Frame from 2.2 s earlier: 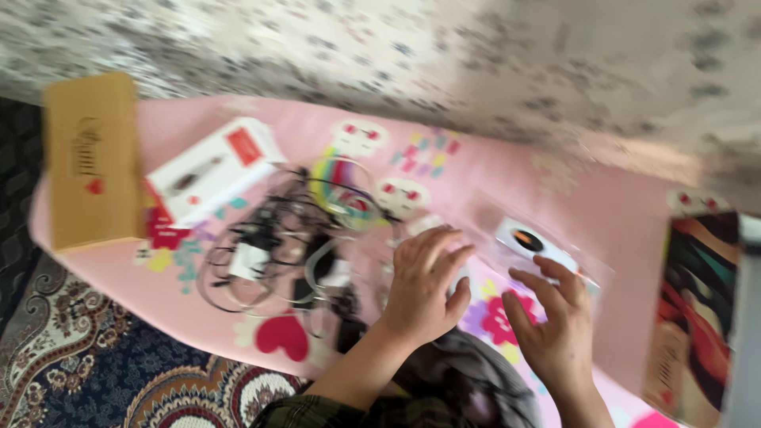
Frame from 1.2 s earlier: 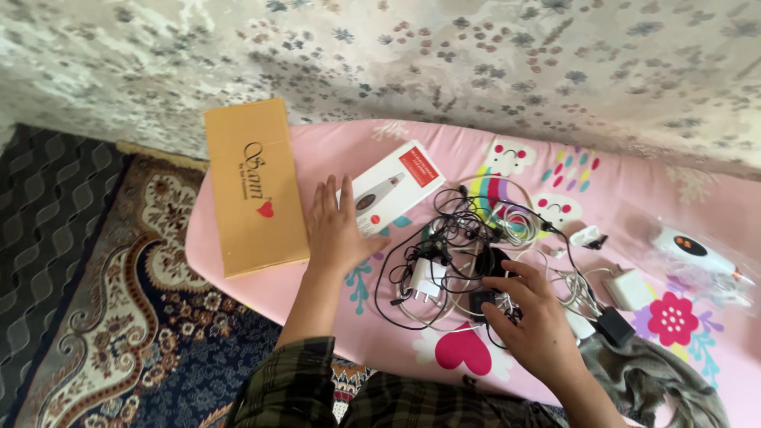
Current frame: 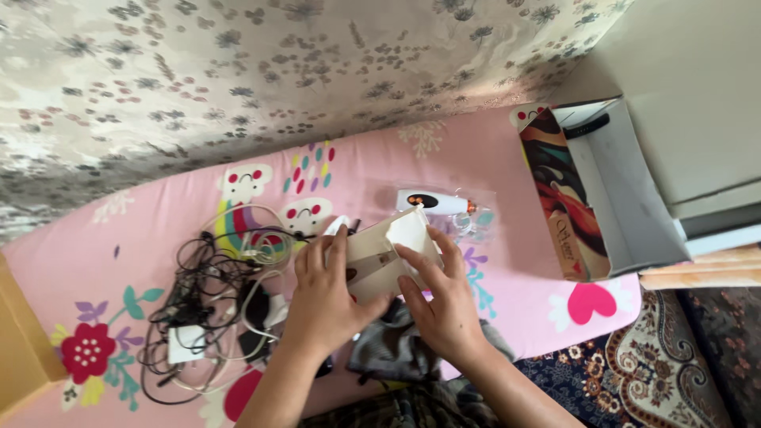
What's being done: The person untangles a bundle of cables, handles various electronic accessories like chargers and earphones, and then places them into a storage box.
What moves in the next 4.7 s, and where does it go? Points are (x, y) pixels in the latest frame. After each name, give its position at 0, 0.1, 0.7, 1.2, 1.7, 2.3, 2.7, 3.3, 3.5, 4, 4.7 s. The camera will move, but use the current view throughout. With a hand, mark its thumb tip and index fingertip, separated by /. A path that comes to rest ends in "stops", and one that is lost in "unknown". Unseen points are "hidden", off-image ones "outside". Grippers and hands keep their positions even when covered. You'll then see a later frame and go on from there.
white and red product box: (380, 256) (383, 249) (345, 257) (334, 260) (305, 241) (324, 222) (327, 221) (357, 230) (351, 231) (354, 227) (371, 235)
clear plastic tray with white device: (442, 210) (442, 210) (442, 210) (442, 210) (450, 210) (443, 227) (444, 232) (447, 241) (451, 238) (455, 233) (458, 246)
left hand: (385, 293)/(339, 227) (393, 280)/(342, 228) (376, 271)/(357, 216) (394, 280)/(363, 203) (353, 272)/(326, 194) (375, 263)/(358, 168) (378, 274)/(377, 172) (403, 279)/(416, 185) (395, 274)/(407, 183) (401, 269)/(410, 179) (412, 275)/(430, 191)
right hand: (402, 280)/(399, 247) (405, 279)/(398, 245) (402, 293)/(392, 246) (444, 247)/(449, 177) (467, 246)/(472, 179) (456, 273)/(469, 194) (457, 275)/(461, 195) (442, 282)/(454, 193) (508, 246)/(527, 193) (482, 280)/(494, 228) (476, 249)/(472, 221)

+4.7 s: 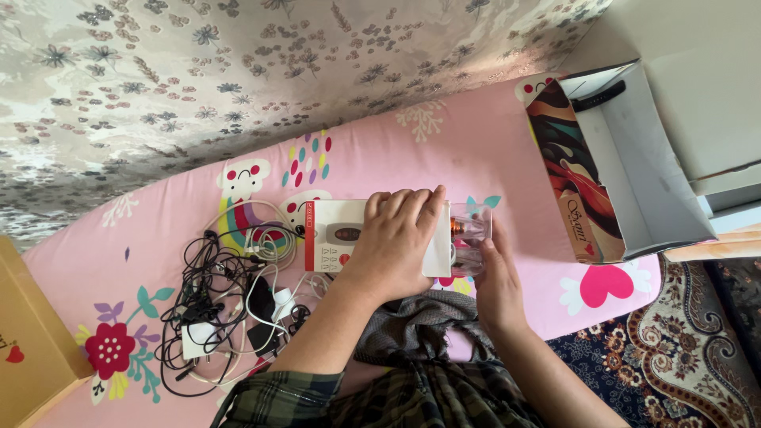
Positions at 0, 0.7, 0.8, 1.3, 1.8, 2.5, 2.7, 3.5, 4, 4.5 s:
white and red product box: (377, 238) (395, 239) (402, 233) (475, 209) (453, 223) (443, 225) (448, 227) (471, 213) (687, 148) (659, 161)
clear plastic tray with white device: (468, 240) (470, 234) (474, 229) (496, 201) hidden hidden hidden hidden hidden hidden
left hand: (423, 273)/(436, 188) (445, 279)/(452, 183) (454, 274)/(463, 179) (499, 251)/(459, 152) (443, 206)/(439, 177) (457, 199)/(452, 183) (464, 199)/(458, 179) (467, 192)/(471, 180) (651, 72)/(642, 57) (698, 171)/(687, 83)
right hand: (488, 243)/(483, 212) (462, 271)/(465, 221) (465, 265)/(470, 217) (486, 242)/(502, 198) (457, 254)/(464, 213) (458, 241)/(462, 215) (468, 238)/(468, 219) (480, 243)/(503, 205) (712, 175)/(732, 136) (642, 216)/(688, 150)

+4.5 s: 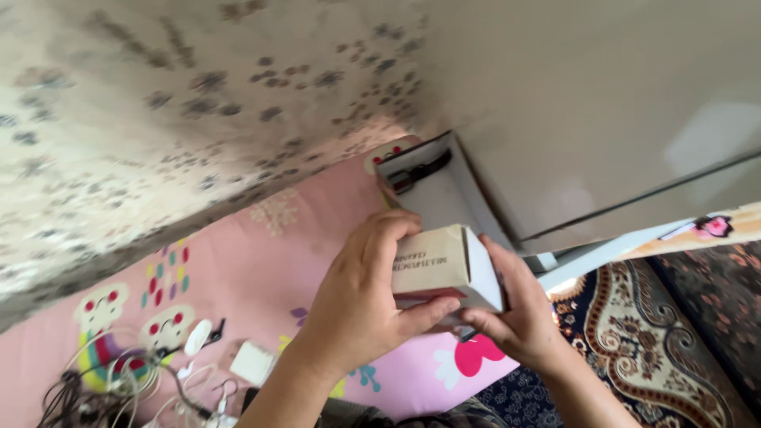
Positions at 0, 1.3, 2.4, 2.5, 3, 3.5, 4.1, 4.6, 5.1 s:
white and red product box: (442, 273) (335, 332) (367, 282) (368, 281) (359, 284) (364, 273) (363, 273) (343, 272) (399, 329)
open colorful shoebox: (438, 196) (313, 283) (326, 276) (326, 276) (323, 276) (322, 273) (329, 274) (319, 276) (280, 284)
left hand: (453, 298)/(414, 220) (261, 318)/(267, 313) (316, 255)/(307, 256) (318, 253)/(309, 258) (307, 312)/(328, 238) (326, 304)/(311, 235) (325, 284)/(295, 260) (325, 270)/(294, 236) (377, 369)/(368, 290)
right hand: (460, 316)/(487, 241) (401, 316)/(409, 283) (426, 282)/(432, 260) (428, 282)/(435, 260) (425, 282)/(430, 259) (425, 282)/(431, 259) (430, 281)/(437, 259) (422, 277)/(437, 248) (407, 371)/(435, 304)

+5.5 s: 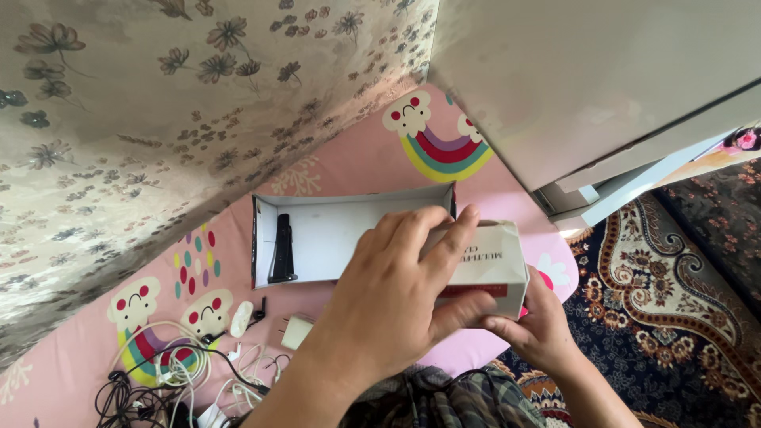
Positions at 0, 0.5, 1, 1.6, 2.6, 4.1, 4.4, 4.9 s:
white and red product box: (478, 271) (479, 256) (514, 264) (486, 169) (449, 118) hidden hidden hidden
open colorful shoebox: (347, 238) (347, 238) (347, 238) (357, 184) (350, 184) stops
tangled bundle of cables: (143, 398) (143, 398) (143, 398) (143, 398) (143, 398) outside outside outside
left hand: (486, 304)/(470, 211) (477, 206)/(460, 191) (449, 260)/(414, 169) (414, 204)/(376, 124) (429, 291)/(387, 256) outside outside outside
right hand: (484, 325)/(496, 266) (512, 281)/(508, 240) (549, 279)/(529, 271) (513, 163)/(503, 179) (479, 172)/(469, 142) outside outside outside/(246, 421)

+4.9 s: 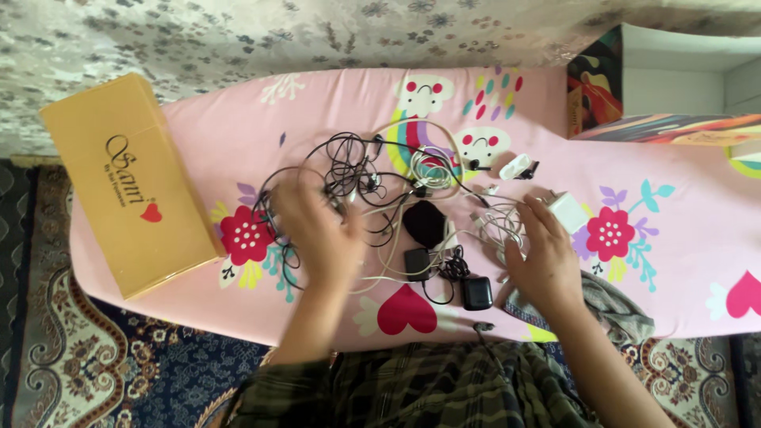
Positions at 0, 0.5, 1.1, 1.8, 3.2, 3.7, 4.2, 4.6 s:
open colorful shoebox: (675, 86) (675, 86) (675, 86) (675, 86) (675, 86) (675, 86) (663, 103) (655, 108)
tangled bundle of cables: (321, 196) (334, 210) stops
black and green pouch: (423, 222) (414, 203) (411, 214) (402, 235) stops
large white charger: (567, 214) (567, 214) (567, 214) (541, 222) (646, 235) (666, 97) (610, 114) (603, 119)
black charger: (548, 250) (548, 251) (539, 254) hidden hidden (553, 271) stops
left hand: (348, 204)/(306, 175) (413, 211)/(412, 188) (415, 203)/(409, 199) (565, 239)/(530, 214) (638, 165)/(673, 225) (611, 115)/(594, 78) (610, 110)/(581, 93) (607, 113)/(579, 95)
right hand: (509, 240)/(516, 209) (564, 252)/(560, 240) (561, 255)/(564, 249) (557, 253)/(569, 202) (685, 271)/(685, 190) (683, 120)/(675, 71) (623, 128)/(606, 94) (588, 113)/(586, 109)

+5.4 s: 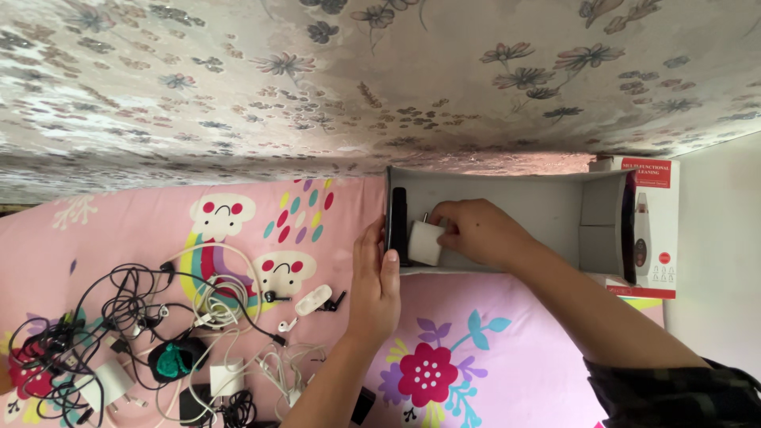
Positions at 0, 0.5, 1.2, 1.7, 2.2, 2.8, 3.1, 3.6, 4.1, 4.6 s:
open colorful shoebox: (509, 224) (517, 209) stops
large white charger: (426, 241) (434, 236) (452, 236) (434, 239) stops
small white charger: (227, 379) (227, 379) (227, 379) (227, 379) (227, 379) (223, 362) (211, 374) (265, 402) (520, 233) (470, 239)
left hand: (390, 251)/(380, 219) (288, 280)/(300, 252) (410, 291)/(410, 277) (409, 286)/(410, 269) outside/(310, 413) (66, 398)/(59, 391) (78, 378)/(69, 372) (236, 380)/(255, 385) (432, 325)/(435, 289) (434, 314)/(436, 277)
right hand: (442, 243)/(436, 226) (486, 247)/(488, 231) (446, 246)/(467, 222) (436, 237)/(446, 215) (355, 347)/(355, 315) (219, 381)/(217, 344) (209, 390)/(212, 355) (259, 420)/(279, 382) (526, 239)/(529, 213) (474, 237)/(478, 223)

